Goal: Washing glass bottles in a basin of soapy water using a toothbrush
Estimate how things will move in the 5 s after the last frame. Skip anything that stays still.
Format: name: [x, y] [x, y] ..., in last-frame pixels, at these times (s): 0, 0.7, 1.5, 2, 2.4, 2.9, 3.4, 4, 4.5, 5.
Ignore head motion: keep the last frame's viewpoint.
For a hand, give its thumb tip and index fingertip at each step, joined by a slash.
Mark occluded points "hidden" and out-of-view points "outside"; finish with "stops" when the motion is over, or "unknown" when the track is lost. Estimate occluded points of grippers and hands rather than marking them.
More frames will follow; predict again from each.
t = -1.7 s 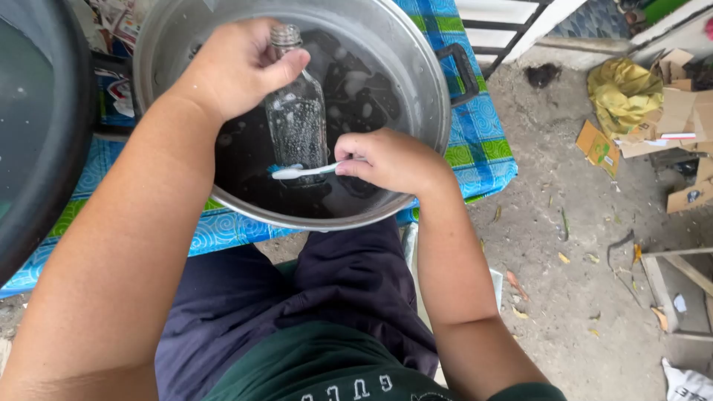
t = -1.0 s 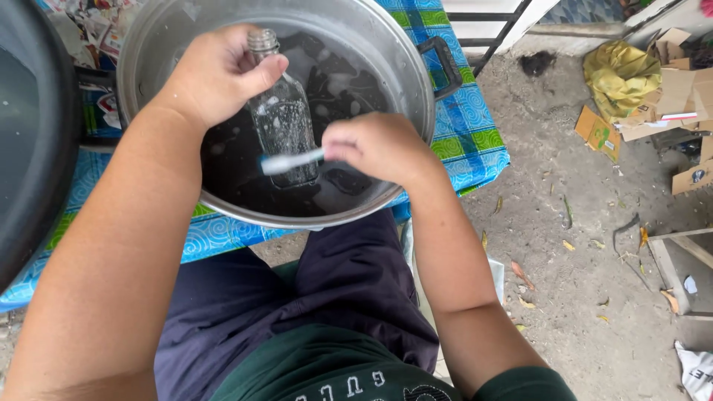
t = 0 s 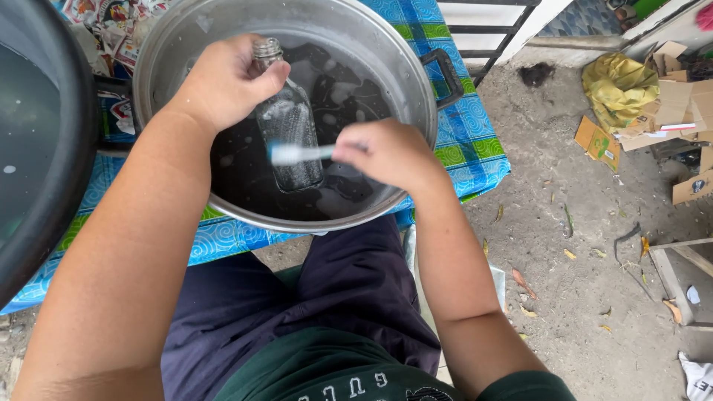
small clear glass bottle: [287, 125] [287, 124] [277, 123] [272, 129] [266, 132] [278, 126] [275, 131] [276, 132] [279, 125] [268, 129]
white and green toothbrush: [320, 153] [320, 115] [317, 134] [311, 133] [310, 163] [305, 146] [308, 126] [310, 135] [309, 142] [317, 139]
left hand: [279, 73]/[268, 69] [276, 69]/[267, 69] [266, 66]/[269, 56] [280, 62]/[277, 63] [290, 64]/[285, 75] [284, 58]/[281, 61] [282, 74]/[283, 71] [294, 80]/[287, 73] [293, 80]/[279, 81] [282, 64]/[275, 58]
right hand: [338, 154]/[343, 160] [346, 118]/[346, 127] [340, 136]/[348, 142] [336, 134]/[341, 133] [332, 159]/[340, 160] [331, 149]/[337, 155] [334, 130]/[341, 129] [334, 143]/[339, 154] [337, 141]/[342, 142] [342, 145]/[339, 142]

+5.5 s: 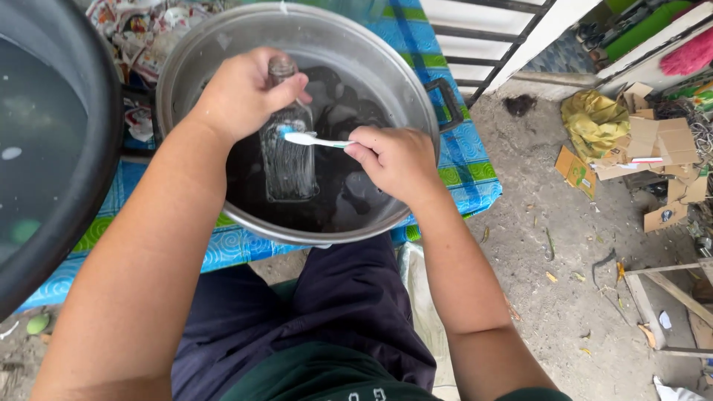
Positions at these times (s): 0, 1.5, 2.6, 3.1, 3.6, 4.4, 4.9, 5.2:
white and green toothbrush: [331, 143] [331, 146] [331, 134] [308, 184] [307, 184] [324, 149] [315, 183] [317, 186]
left hand: [299, 83]/[295, 78] [312, 77]/[319, 99] [315, 75]/[316, 82] [316, 79]/[304, 76] [308, 93]/[295, 76] [317, 81]/[317, 71] [318, 88]/[312, 91] [314, 90]/[308, 87]
right hand: [351, 147]/[357, 144] [351, 153]/[348, 153] [352, 137]/[342, 139] [326, 181]/[326, 181] [325, 183]/[328, 183] [341, 157]/[335, 154] [334, 182]/[334, 180] [334, 183]/[338, 184]

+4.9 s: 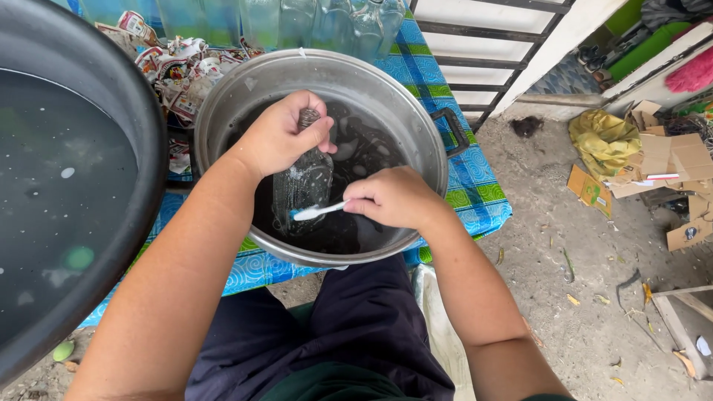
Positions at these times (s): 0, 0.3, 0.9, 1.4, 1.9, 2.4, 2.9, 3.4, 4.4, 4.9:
white and green toothbrush: [331, 208] [333, 212] [338, 180] [332, 204] [336, 216] [333, 217] [340, 184] [343, 168] [334, 200] [331, 217]
left hand: [333, 124]/[327, 126] [328, 125]/[323, 124] [327, 123]/[322, 126] [324, 133]/[319, 119] [325, 133]/[320, 119] [328, 140]/[316, 122] [329, 130]/[321, 120] [328, 122]/[330, 114] [330, 125]/[322, 126] [324, 121]/[319, 121]
right hand: [348, 207]/[348, 205] [349, 209]/[352, 209] [354, 185]/[354, 184] [348, 204]/[350, 202] [347, 214]/[349, 211] [349, 216]/[351, 216] [355, 191]/[354, 191] [359, 178]/[355, 173] [353, 199]/[361, 200] [349, 206]/[354, 210]

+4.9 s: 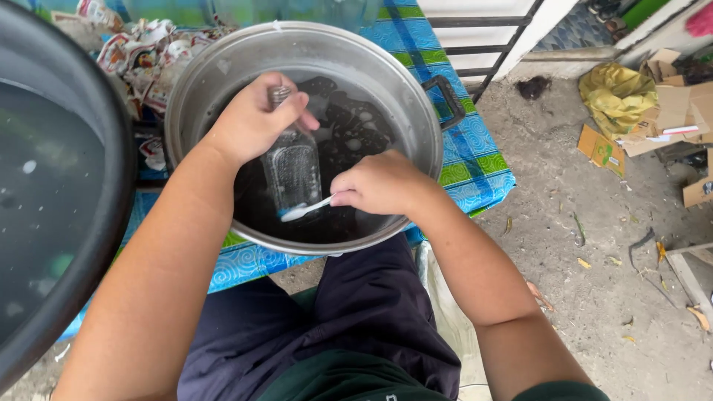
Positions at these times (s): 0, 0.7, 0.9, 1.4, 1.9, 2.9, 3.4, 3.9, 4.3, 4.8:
small clear glass bottle: [291, 158] [291, 165] [289, 161] [290, 162] [291, 166] [298, 172] [295, 166] [297, 163] [294, 163] [292, 169]
white and green toothbrush: [319, 205] [326, 161] [322, 194] [320, 207] [320, 204] [334, 136] [351, 118] [349, 123] [347, 117] [335, 126]
left hand: [302, 103]/[297, 103] [297, 109]/[288, 103] [298, 110]/[288, 103] [302, 102]/[294, 104] [305, 104]/[293, 110] [287, 85]/[313, 121] [314, 126]/[301, 110] [316, 132]/[295, 118] [310, 132]/[297, 125] [298, 107]/[289, 119]
right hand: [337, 192]/[343, 196] [344, 162]/[349, 168] [339, 190]/[345, 193] [338, 202]/[347, 203] [340, 202]/[348, 205] [350, 146]/[347, 147] [360, 136]/[358, 129] [361, 145]/[363, 127] [362, 142]/[364, 127] [359, 145]/[349, 132]

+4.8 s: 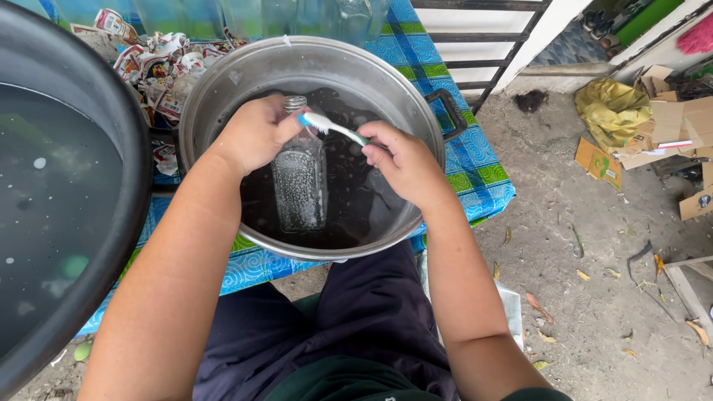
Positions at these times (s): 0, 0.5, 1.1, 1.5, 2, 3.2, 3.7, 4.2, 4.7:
small clear glass bottle: [299, 173] [285, 174] [283, 171] [283, 165] [278, 165] [299, 169] [294, 143] [302, 161] [305, 163]
white and green toothbrush: [342, 130] [329, 150] [319, 157] [321, 209] [351, 108] [342, 107] [335, 132] [360, 136] [327, 173]
left hand: [306, 112]/[296, 123] [297, 94]/[298, 103] [293, 86]/[290, 95] [294, 85]/[286, 90] [299, 102]/[276, 104] [314, 134]/[273, 121] [303, 185]/[259, 122] [302, 194]/[268, 149] [308, 198]/[271, 158]
right hand: [365, 149]/[356, 136] [357, 165]/[345, 148] [348, 167]/[333, 153] [348, 202]/[335, 200] [365, 132]/[357, 125] [332, 104]/[330, 105] [332, 135]/[325, 132] [371, 144]/[367, 148] [340, 179]/[343, 195]

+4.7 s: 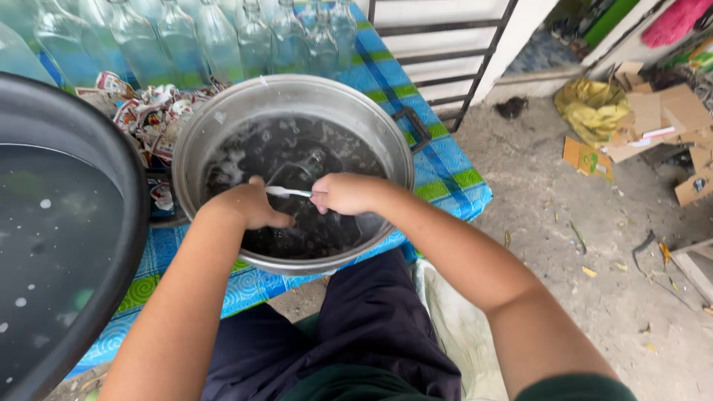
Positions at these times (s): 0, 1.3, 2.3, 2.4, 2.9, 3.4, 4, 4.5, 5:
white and green toothbrush: [303, 194] [321, 180] [312, 184] [316, 178] [314, 179] [322, 165] [303, 197] [301, 208] [303, 207]
left hand: [289, 220]/[255, 186] [298, 223]/[258, 193] [286, 217]/[251, 181] [284, 218]/[250, 184] [292, 223]/[253, 188] [297, 213]/[253, 191] [306, 219]/[261, 188] [286, 228]/[277, 210] [306, 229]/[258, 195]
right hand: [315, 198]/[321, 213] [332, 191]/[348, 208] [329, 186]/[322, 197] [331, 186]/[331, 197] [335, 187]/[334, 203] [331, 174]/[337, 191] [320, 204]/[330, 221] [320, 215]/[332, 230] [318, 214]/[335, 228]

